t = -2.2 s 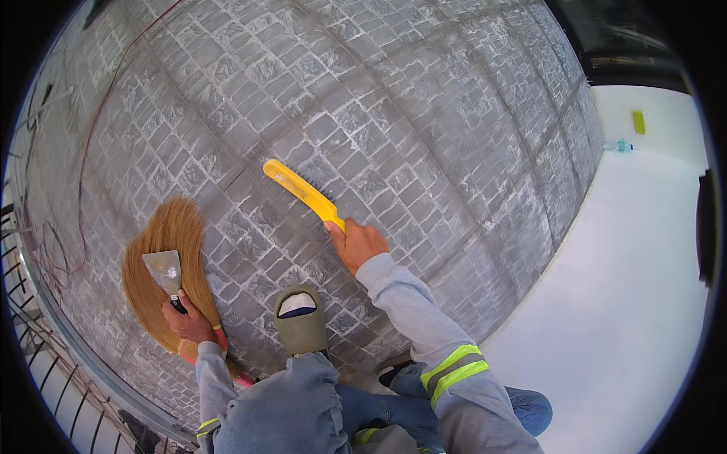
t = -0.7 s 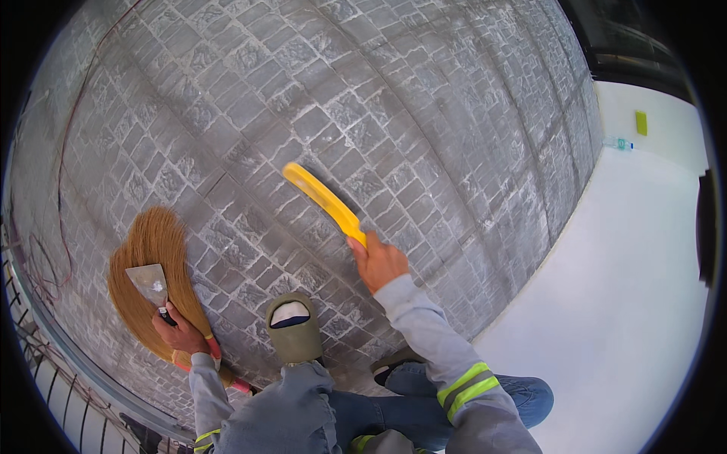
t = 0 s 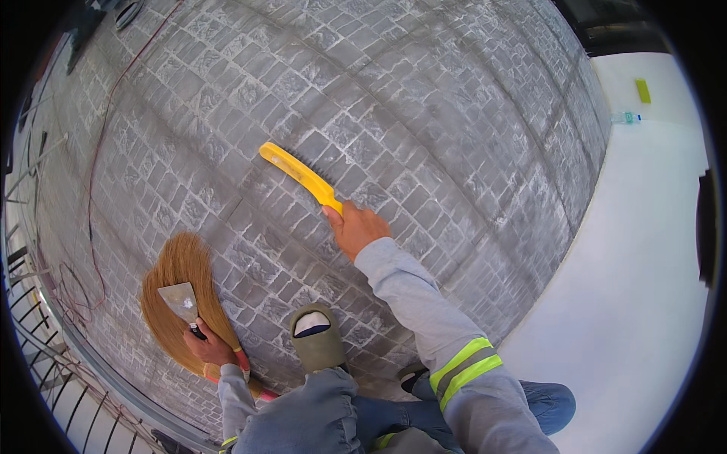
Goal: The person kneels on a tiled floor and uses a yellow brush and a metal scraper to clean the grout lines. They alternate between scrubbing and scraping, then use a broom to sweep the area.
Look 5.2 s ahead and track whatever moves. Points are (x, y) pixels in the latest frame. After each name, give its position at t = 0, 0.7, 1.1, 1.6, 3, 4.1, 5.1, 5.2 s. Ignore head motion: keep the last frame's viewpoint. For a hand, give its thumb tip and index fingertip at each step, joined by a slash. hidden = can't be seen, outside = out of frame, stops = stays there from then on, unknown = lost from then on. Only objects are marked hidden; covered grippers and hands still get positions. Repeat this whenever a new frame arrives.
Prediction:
yellow wire brush: (303, 176) (367, 227) (346, 208) (386, 252) (450, 286) (477, 269) (418, 189) (446, 227)
metal scraper with black handle: (184, 309) (186, 310) (184, 308) (185, 308) (169, 301) (217, 331) (362, 332) (335, 340)
left hand: (197, 320)/(192, 325) (199, 323)/(194, 328) (198, 322)/(193, 328) (198, 321)/(192, 326) (183, 321)/(178, 324) (239, 372)/(212, 348) (370, 394)/(330, 382) (355, 398)/(316, 381)
right hand: (330, 215)/(348, 218) (380, 256)/(396, 257) (369, 246)/(387, 250) (400, 275)/(416, 281) (471, 317)/(473, 309) (492, 296)/(494, 291) (443, 226)/(448, 225) (465, 257)/(469, 256)

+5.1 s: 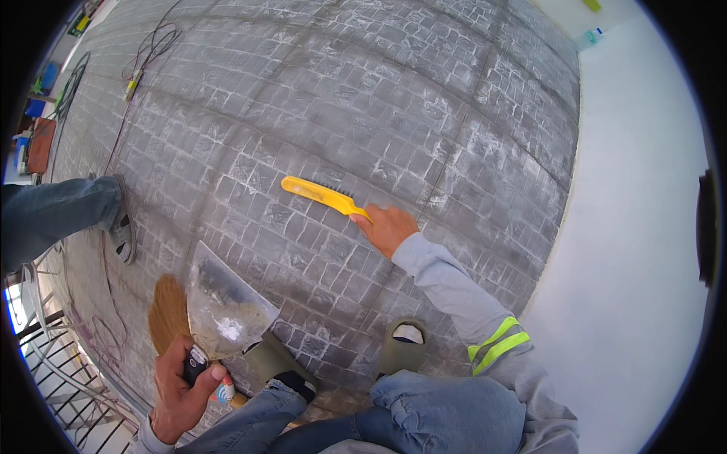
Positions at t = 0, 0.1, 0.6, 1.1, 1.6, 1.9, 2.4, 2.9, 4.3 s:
yellow wire brush: (326, 196) (373, 225) (341, 202) (314, 185) (326, 201) (377, 230) (333, 192) (306, 179) (382, 236)
metal scraper with black handle: (220, 321) (197, 325) (221, 327) (220, 309) (197, 307) (174, 316) (168, 321) (163, 283) (132, 285)
left hand: (216, 370)/(204, 361) (201, 369)/(194, 358) (214, 371)/(196, 367) (214, 364)/(198, 356) (199, 354)/(192, 353) (180, 359)/(171, 349) (175, 367)/(168, 362) (169, 343)/(167, 335) (148, 337)/(145, 322)
right hand: (361, 225)/(377, 222) (399, 250)/(414, 248) (373, 231)/(390, 231) (345, 210)/(362, 211) (355, 226)/(374, 228) (399, 256)/(416, 259) (358, 218)/(376, 224) (335, 205)/(353, 212) (402, 264)/(419, 267)

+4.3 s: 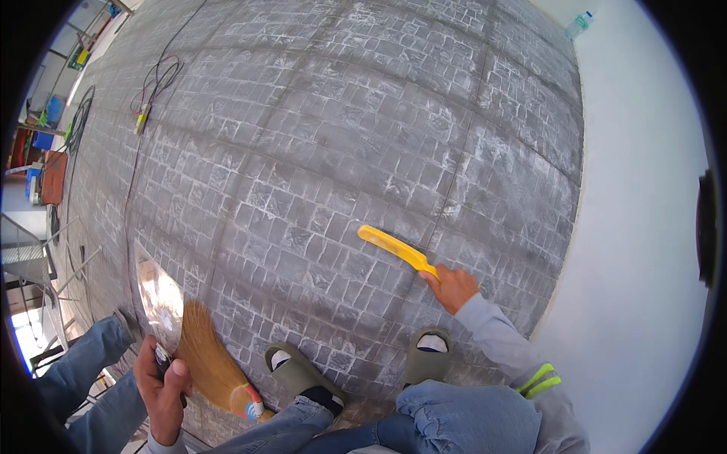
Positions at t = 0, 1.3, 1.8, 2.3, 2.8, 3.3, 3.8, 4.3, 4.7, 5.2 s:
yellow wire brush: (400, 250) (419, 257) (334, 201) (381, 217) (287, 169) (435, 270) (364, 219) (344, 217) (427, 254) (435, 260)
metal scraper with black handle: (161, 312) (170, 318) (113, 293) (31, 263) (53, 261) (122, 368) (155, 343) (115, 345) (114, 347) (111, 338)
left hand: (179, 360)/(175, 346) (184, 365)/(179, 354) (130, 344)/(144, 343) (36, 293)/(76, 295) (62, 281)/(85, 277) (132, 398)/(122, 386) (159, 383)/(145, 366) (134, 378)/(137, 375) (135, 385)/(138, 377) (134, 377)/(136, 363)
right hand: (421, 276)/(438, 277) (433, 279)/(450, 280) (358, 223)/(380, 227) (404, 256)/(411, 276) (321, 242)/(328, 254) (459, 292)/(471, 293) (396, 244)/(415, 244) (377, 242)/(398, 245) (443, 274)/(463, 275) (446, 279)/(468, 282)

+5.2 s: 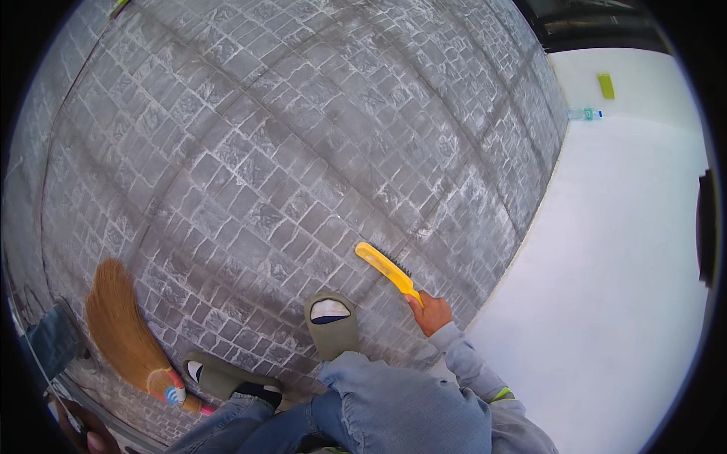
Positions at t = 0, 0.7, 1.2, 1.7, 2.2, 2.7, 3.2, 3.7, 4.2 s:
yellow wire brush: (390, 270) (392, 270) (351, 223) (312, 182) (354, 198) (369, 245) (390, 263) (282, 170) (390, 278)
metal scraper with black handle: hidden (51, 365) (102, 377) (100, 374) (91, 373) (73, 371) (66, 375) (113, 348) (71, 374)
left hand: (91, 430)/(77, 394) (92, 426)/(88, 408) (123, 439)/(96, 394) (129, 445)/(103, 399) (124, 437)/(103, 400) (114, 433)/(98, 401) (103, 434)/(83, 405) (134, 444)/(117, 420) (103, 432)/(85, 403)
right hand: (400, 292)/(414, 299) (403, 295)/(417, 301) (373, 257)/(388, 265) (343, 220)/(361, 227) (375, 239)/(388, 247) (386, 276)/(401, 282) (402, 286)/(415, 293) (308, 207)/(330, 213) (409, 307)/(420, 309)

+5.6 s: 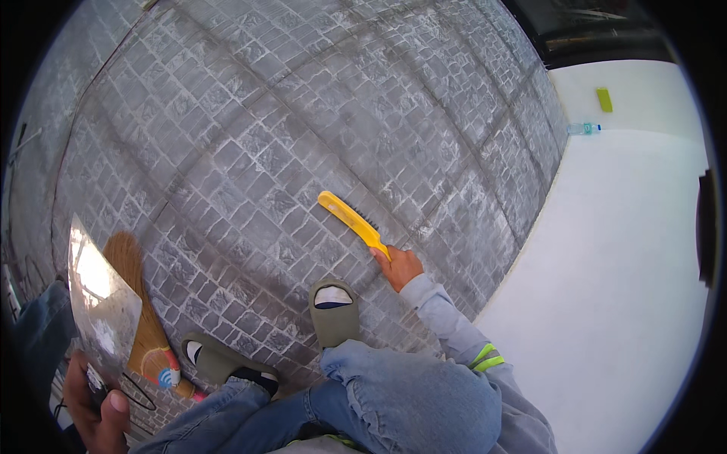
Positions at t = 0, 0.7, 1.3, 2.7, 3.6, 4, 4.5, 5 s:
yellow wire brush: (354, 222) (348, 214) (336, 199) (338, 200) (376, 246) (369, 224) (354, 192) (369, 229)
metal scraper with black handle: (104, 318) (124, 306) (132, 311) (154, 320) (119, 327) (152, 319) (179, 312) (152, 324)
left hand: (119, 390)/(110, 353) (118, 389)/(91, 336) (125, 394)/(102, 350) (150, 400)/(115, 341) (130, 394)/(116, 352) (140, 399)/(115, 345) (157, 401)/(123, 341) (143, 392)/(126, 343)
right hand: (377, 255)/(391, 264) (370, 246)/(384, 258) (360, 234)/(375, 246) (362, 237)/(376, 248) (387, 268)/(401, 278) (386, 253)/(396, 261) (372, 228)/(384, 240) (385, 259)/(395, 276)

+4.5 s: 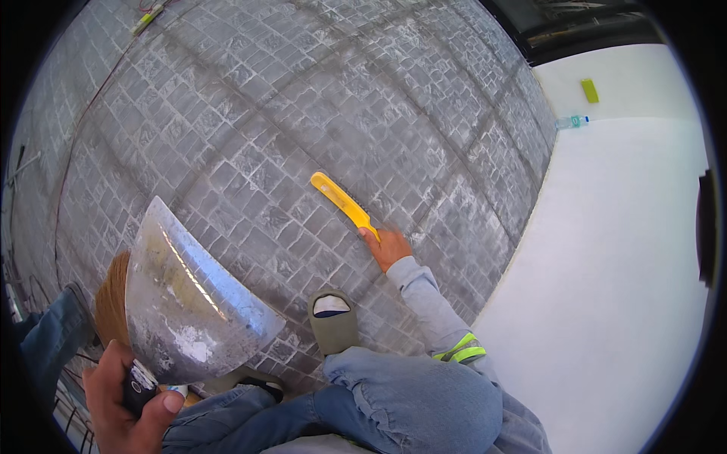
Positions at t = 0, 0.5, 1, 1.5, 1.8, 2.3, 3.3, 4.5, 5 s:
yellow wire brush: (345, 204) (363, 239) (371, 268) (369, 292) (337, 180) (362, 238) (378, 268) (344, 220) (335, 220)
metal scraper with black handle: (184, 321) (160, 333) (122, 324) (124, 330) (166, 334) (132, 329) (123, 333) (161, 328) (180, 319)
left hand: (165, 402)/(133, 349) (152, 395)/(135, 352) (131, 387)/(116, 352) (133, 391)/(119, 358) (159, 407)/(142, 369) (137, 394)/(124, 358) (133, 397)/(123, 374) (147, 399)/(125, 354) (160, 395)/(127, 351)
right hand: (365, 237)/(379, 249) (380, 267)/(391, 283) (384, 298)/(389, 306) (382, 314)/(387, 325) (356, 224)/(363, 238) (375, 272)/(382, 284) (387, 292)/(395, 304) (369, 255)/(378, 259) (365, 252)/(376, 261)

